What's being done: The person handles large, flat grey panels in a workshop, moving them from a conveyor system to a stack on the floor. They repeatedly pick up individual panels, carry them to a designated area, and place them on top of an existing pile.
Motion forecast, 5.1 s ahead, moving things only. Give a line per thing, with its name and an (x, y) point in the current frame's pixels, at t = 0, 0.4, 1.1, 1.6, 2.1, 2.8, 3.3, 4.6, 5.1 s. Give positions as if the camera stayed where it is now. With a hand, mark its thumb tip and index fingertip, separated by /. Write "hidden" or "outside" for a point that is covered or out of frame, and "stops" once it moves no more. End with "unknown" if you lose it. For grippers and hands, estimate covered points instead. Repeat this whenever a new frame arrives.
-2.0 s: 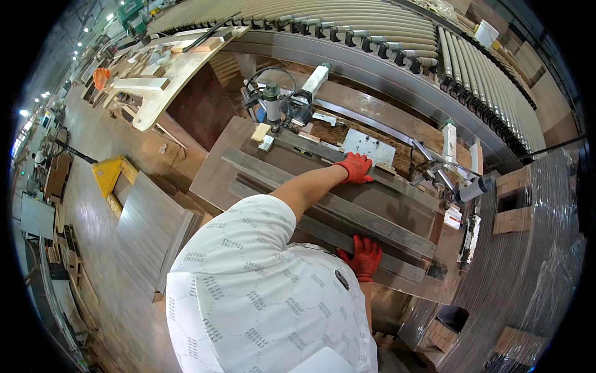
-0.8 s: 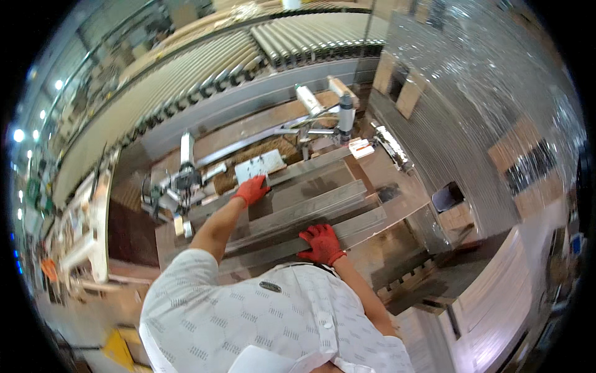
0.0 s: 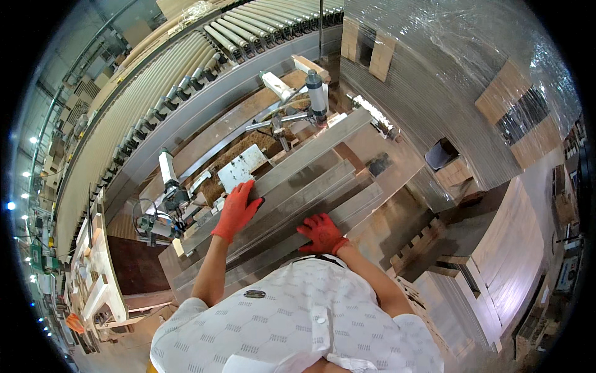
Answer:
long grey wood-grain strip: (258, 188) (265, 220) (273, 214) stops
long grey wood-grain strip: (291, 245) (291, 245) (287, 225) (252, 187) (247, 185) stops
left hand: (258, 201)/(253, 184) (253, 238)/(247, 219) (282, 249)/(273, 217) (251, 201)/(244, 186) (248, 193)/(241, 183) (255, 187)/(246, 178) (256, 187)/(246, 178) (256, 183)/(245, 174) (259, 186)/(248, 179)
right hand: (302, 251)/(299, 229) (302, 252)/(299, 229) (298, 235)/(296, 209) (303, 240)/(302, 227) (304, 243)/(305, 227) (305, 241)/(306, 226) (306, 240)/(307, 226) (304, 230)/(304, 220) (307, 236)/(307, 225)

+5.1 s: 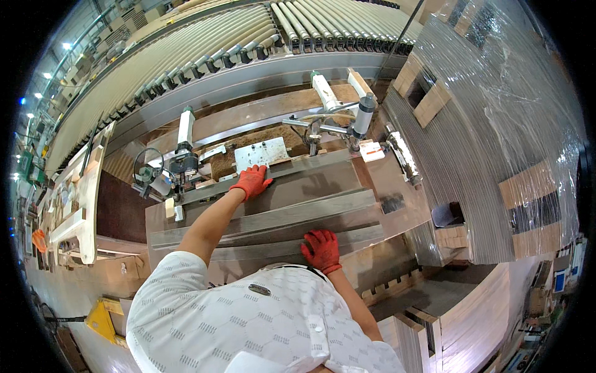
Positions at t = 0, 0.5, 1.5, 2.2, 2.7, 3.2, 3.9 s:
long grey wood-grain strip: (264, 173) (260, 172) (263, 176) (260, 216) (271, 218) stops
long grey wood-grain strip: (285, 249) (285, 249) (285, 249) (285, 249) (294, 250) (276, 194) (260, 174)
left hand: (271, 181)/(262, 170) (271, 182)/(261, 170) (268, 191)/(268, 177) (254, 237)/(255, 214) (285, 270)/(290, 237) (273, 209)/(269, 186) (262, 183)/(255, 170)
right hand: (302, 247)/(305, 236) (303, 249)/(307, 238) (302, 246)/(305, 237) (297, 258)/(303, 238) (303, 260)/(312, 238) (318, 236)/(328, 228) (306, 253)/(308, 243)

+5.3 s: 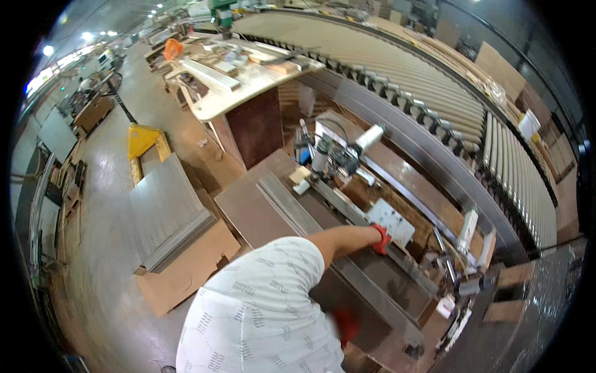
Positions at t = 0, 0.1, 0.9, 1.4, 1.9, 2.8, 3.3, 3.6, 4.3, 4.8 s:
long grey wood-grain strip: (374, 234) (375, 234) (376, 229) (382, 236) (385, 241) (386, 245) (378, 285) (367, 281) hidden hidden
bundle of long grey strips: (339, 266) (339, 266) (339, 266) (339, 266) (339, 266) (339, 266) (339, 266) (351, 270) (344, 258) (326, 247)
left hand: (383, 256)/(389, 236) (383, 256)/(388, 237) (385, 253)/(389, 235) (386, 257)/(392, 237) (379, 248)/(384, 231) (378, 248)/(386, 240) (356, 278)/(374, 267) (334, 272)/(356, 260) (330, 240)/(344, 224) (257, 162)/(268, 176)
right hand: (338, 310)/(341, 310) (340, 307)/(344, 306) (349, 298)/(357, 293) (353, 304)/(364, 298) (336, 306)/(349, 299) (354, 314)/(361, 308) (432, 351)/(445, 351) (422, 327)/(426, 320) (424, 333)/(422, 319) (431, 339)/(424, 320)

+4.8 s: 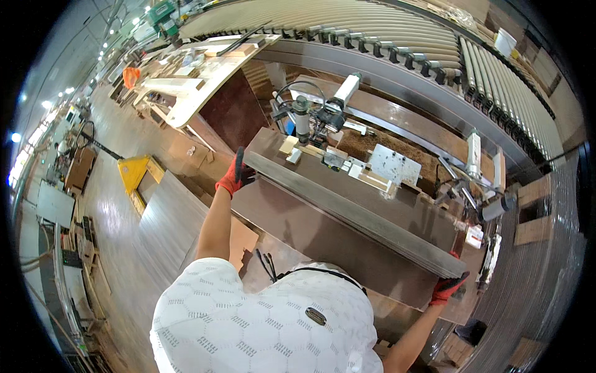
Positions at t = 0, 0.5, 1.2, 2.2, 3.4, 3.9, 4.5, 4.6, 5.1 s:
bundle of long grey strips: (337, 209) (347, 223) (362, 223) (363, 219) (347, 224) (346, 223) (351, 218) (355, 218) (356, 213)
left hand: (241, 147)/(257, 158) (242, 154)/(260, 156) (250, 162)/(259, 165) (235, 157)/(256, 155) (241, 153)/(251, 150) (226, 147)/(246, 145) (244, 156)/(251, 152) (244, 152)/(254, 153) (239, 148)/(260, 150)
right hand: (468, 275)/(456, 256) (463, 279)/(452, 262) (465, 282)/(459, 266) (453, 287)/(465, 283) (450, 284)/(448, 271) (460, 283)/(455, 266) (463, 276)/(451, 261) (462, 274)/(451, 262) (442, 282)/(469, 270)

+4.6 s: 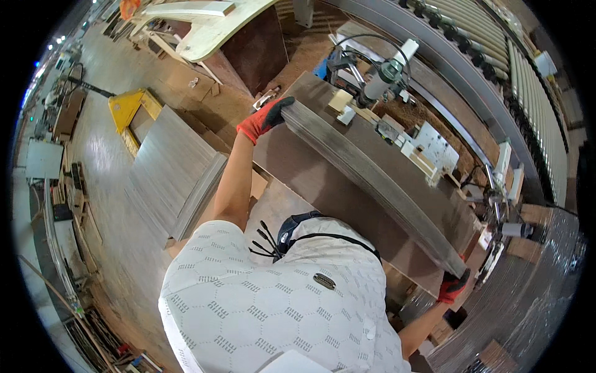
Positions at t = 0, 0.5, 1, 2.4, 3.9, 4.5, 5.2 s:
bundle of long grey strips: (380, 185) (374, 179) (379, 178) (367, 187) (341, 171) (356, 198) (316, 204)
left hand: (283, 99)/(293, 101) (280, 95)/(302, 99) (291, 96)/(304, 98) (276, 107)/(287, 104) (341, 152)/(313, 148) (339, 171)/(324, 164) (309, 169)/(287, 163)
right hand: (471, 271)/(463, 256) (450, 270)/(474, 266) (467, 271)/(471, 265) (439, 281)/(453, 270) (382, 234)/(395, 217) (398, 278)/(411, 263) (353, 315)/(365, 295)

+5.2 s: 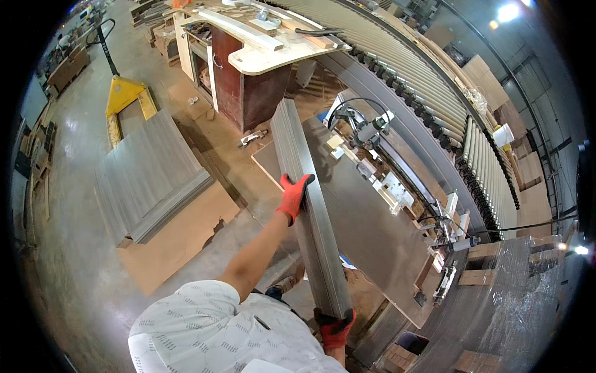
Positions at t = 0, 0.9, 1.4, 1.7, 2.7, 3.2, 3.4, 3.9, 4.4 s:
bundle of long grey strips: (310, 207) (308, 206) (317, 199) (307, 201) (184, 281) (127, 286) (124, 282) (115, 268) (153, 249)
left hand: (312, 177)/(287, 176) (324, 177)/(293, 160) (323, 168)/(286, 167) (278, 170)/(295, 168) (148, 289)/(153, 267) (117, 297)/(117, 277) (111, 295)/(112, 277) (105, 296)/(107, 283) (143, 266)/(147, 260)
right hand: (334, 312)/(339, 301) (302, 299)/(311, 277) (352, 294)/(342, 282) (338, 307)/(362, 288) (291, 300)/(285, 259) (205, 309)/(183, 259) (185, 301)/(164, 250) (160, 252)/(151, 214) (189, 218)/(193, 201)

